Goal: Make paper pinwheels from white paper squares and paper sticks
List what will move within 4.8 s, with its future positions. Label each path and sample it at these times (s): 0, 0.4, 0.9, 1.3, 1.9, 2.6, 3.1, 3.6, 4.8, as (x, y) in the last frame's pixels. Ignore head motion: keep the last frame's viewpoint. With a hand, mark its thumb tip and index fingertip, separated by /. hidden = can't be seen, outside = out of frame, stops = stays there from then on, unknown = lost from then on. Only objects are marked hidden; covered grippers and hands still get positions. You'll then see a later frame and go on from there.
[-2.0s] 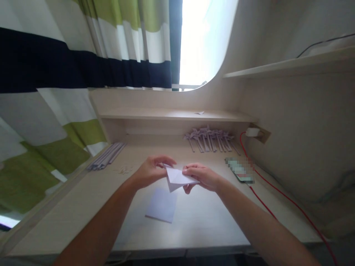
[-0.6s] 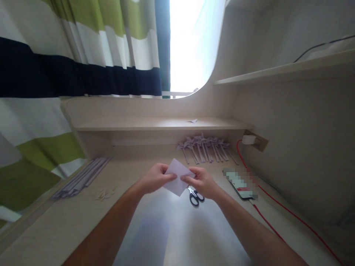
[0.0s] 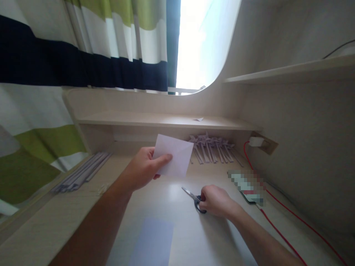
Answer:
creased white paper square: (173, 156) (169, 157) (138, 149) (145, 150) (147, 149) (147, 149) (152, 151) (157, 154) (157, 155)
black-handled scissors: (195, 199) (196, 203) (190, 188) (186, 189) (183, 189) (183, 188) (183, 186) stops
left hand: (174, 157)/(166, 166) (165, 159)/(156, 173) (135, 149)/(126, 171) (142, 150)/(135, 170) (144, 149)/(135, 169) (144, 149)/(135, 168) (148, 150)/(137, 171) (155, 155)/(144, 174) (156, 155)/(146, 174)
right hand: (204, 206)/(204, 206) (198, 208)/(203, 207) (192, 210)/(195, 199) (187, 216)/(191, 204) (185, 213)/(190, 205) (182, 207)/(194, 204) (181, 202)/(193, 202) (180, 203)/(193, 199) (180, 200)/(193, 198)

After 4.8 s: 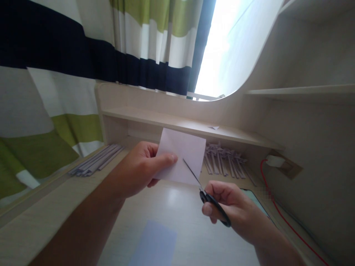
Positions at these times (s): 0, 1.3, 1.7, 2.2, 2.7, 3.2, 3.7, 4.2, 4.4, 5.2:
creased white paper square: (180, 157) (203, 173) (185, 154) (175, 145) (177, 146) (176, 147) (181, 152) (182, 153) (182, 153) (184, 155)
black-handled scissors: (205, 193) (236, 164) (224, 169) (202, 195) (202, 193) (204, 193) stops
left hand: (179, 157)/(166, 174) (200, 178)/(192, 192) (179, 156)/(168, 172) (168, 148)/(156, 165) (170, 149)/(157, 166) (170, 150)/(158, 166) (175, 155)/(162, 171) (176, 157)/(164, 172) (177, 157)/(164, 171) (178, 159)/(166, 174)
right hand: (197, 209)/(209, 210) (214, 173)/(217, 165) (213, 177)/(215, 182) (199, 218)/(201, 209) (198, 216)/(203, 209) (196, 213)/(209, 210) (196, 213)/(208, 210) (196, 210)/(209, 209) (195, 208)/(208, 209) (194, 207)/(206, 207)

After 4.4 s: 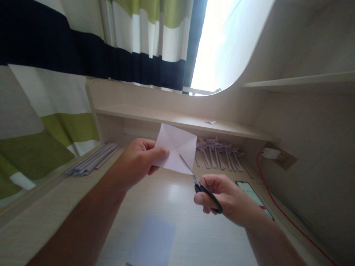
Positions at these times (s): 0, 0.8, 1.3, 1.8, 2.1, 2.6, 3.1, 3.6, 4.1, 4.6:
creased white paper square: (175, 149) (178, 150) (177, 168) (198, 172) (199, 166) (181, 148) (169, 135) (172, 139) stops
black-handled scissors: (199, 185) (199, 184) (231, 161) (225, 161) (228, 160) (218, 162) (195, 186) (196, 185) stops
left hand: (170, 153)/(158, 167) (172, 154)/(160, 170) (171, 169)/(165, 181) (193, 164)/(183, 175) (194, 170)/(189, 182) (176, 146)/(167, 163) (162, 137)/(153, 156) (165, 140)/(156, 158) stops
right hand: (189, 202)/(203, 202) (189, 201)/(201, 200) (212, 178)/(217, 175) (205, 168)/(206, 166) (208, 165)/(209, 161) (205, 168)/(204, 174) (189, 205)/(192, 201) (188, 204)/(195, 202) (186, 203)/(198, 203) (188, 201)/(201, 202)

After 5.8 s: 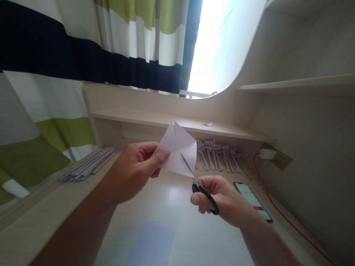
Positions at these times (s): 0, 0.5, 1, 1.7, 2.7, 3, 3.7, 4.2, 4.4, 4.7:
creased white paper square: (177, 151) (178, 150) (176, 149) (195, 176) (193, 168) (177, 197) (163, 191) (167, 194) stops
black-handled scissors: (197, 184) (198, 183) (195, 191) (224, 167) (220, 174) (199, 198) (191, 225) (188, 239) stops
left hand: (171, 151)/(161, 170) (172, 152)/(163, 169) (167, 147)/(160, 162) (190, 166)/(182, 174) (193, 177)/(186, 184) (181, 205)/(173, 212) (163, 194)/(149, 218) (164, 198)/(150, 224) stops
right hand: (188, 202)/(198, 203) (187, 200)/(199, 203) (187, 211)/(199, 208) (202, 178)/(204, 176) (199, 179)/(206, 178) (185, 212)/(191, 208) (181, 242)/(190, 246) (178, 261)/(189, 260) (180, 264)/(191, 261) (180, 264)/(192, 261)

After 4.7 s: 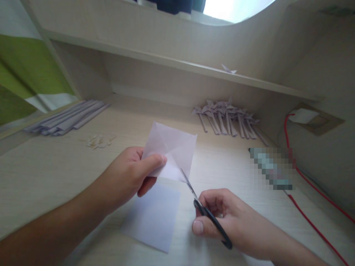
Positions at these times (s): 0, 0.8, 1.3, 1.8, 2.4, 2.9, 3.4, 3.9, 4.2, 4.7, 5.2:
creased white paper square: (170, 152) (173, 157) (175, 159) (176, 162) (177, 162) (175, 150) (206, 159) (202, 161) (208, 157) (208, 157) (222, 160)
black-handled scissors: (200, 204) (200, 202) (200, 201) (200, 201) (201, 200) (217, 166) (229, 156) (224, 158) (231, 155) (231, 155) (250, 131)
stack of white paper squares: (153, 216) (153, 216) (153, 216) (153, 216) (153, 216) (153, 216) (151, 223) (162, 218) (184, 216) (177, 214) (154, 222)
left hand: (166, 157)/(146, 188) (170, 166)/(151, 189) (173, 170)/(154, 189) (174, 171)/(155, 190) (175, 169)/(155, 191) (178, 164)/(170, 178) (153, 207)/(161, 193) (162, 198)/(163, 200) (168, 201)/(180, 204) (172, 196)/(176, 196) (213, 131)/(205, 130)
right hand: (190, 236)/(204, 227) (187, 229)/(206, 224) (188, 228)/(207, 224) (188, 228)/(212, 222) (188, 225)/(211, 221) (198, 182)/(199, 178) (211, 168)/(211, 163) (210, 170)/(208, 162) (213, 165)/(213, 159) (215, 165)/(214, 159) (244, 166)/(247, 157)

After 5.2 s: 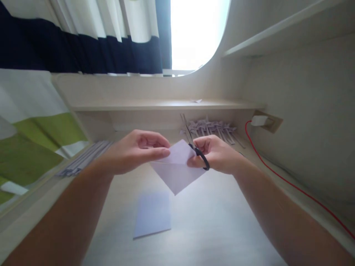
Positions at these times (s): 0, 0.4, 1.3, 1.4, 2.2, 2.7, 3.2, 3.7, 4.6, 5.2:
creased white paper square: (177, 166) (180, 163) (155, 136) (154, 136) (157, 137) (159, 132) (158, 132) (177, 160) (161, 131) (157, 132)
black-handled scissors: (194, 147) (194, 141) (190, 188) (189, 198) stops
left hand: (168, 153)/(169, 152) (184, 165)/(180, 169) (163, 138)/(162, 133) (162, 137)/(162, 131) (164, 137)/(164, 135) (168, 136)/(165, 132) (169, 133)/(165, 130) (181, 161)/(183, 161) (172, 133)/(168, 124) (170, 134)/(167, 125)
right hand: (187, 167)/(192, 162) (186, 162)/(192, 158) (196, 200)/(199, 196) (199, 206)/(196, 200) (189, 161)/(182, 162) (189, 151)/(187, 148) (190, 147)/(193, 138) (198, 143)/(201, 132) (191, 142)/(183, 140) (187, 155)/(184, 152)

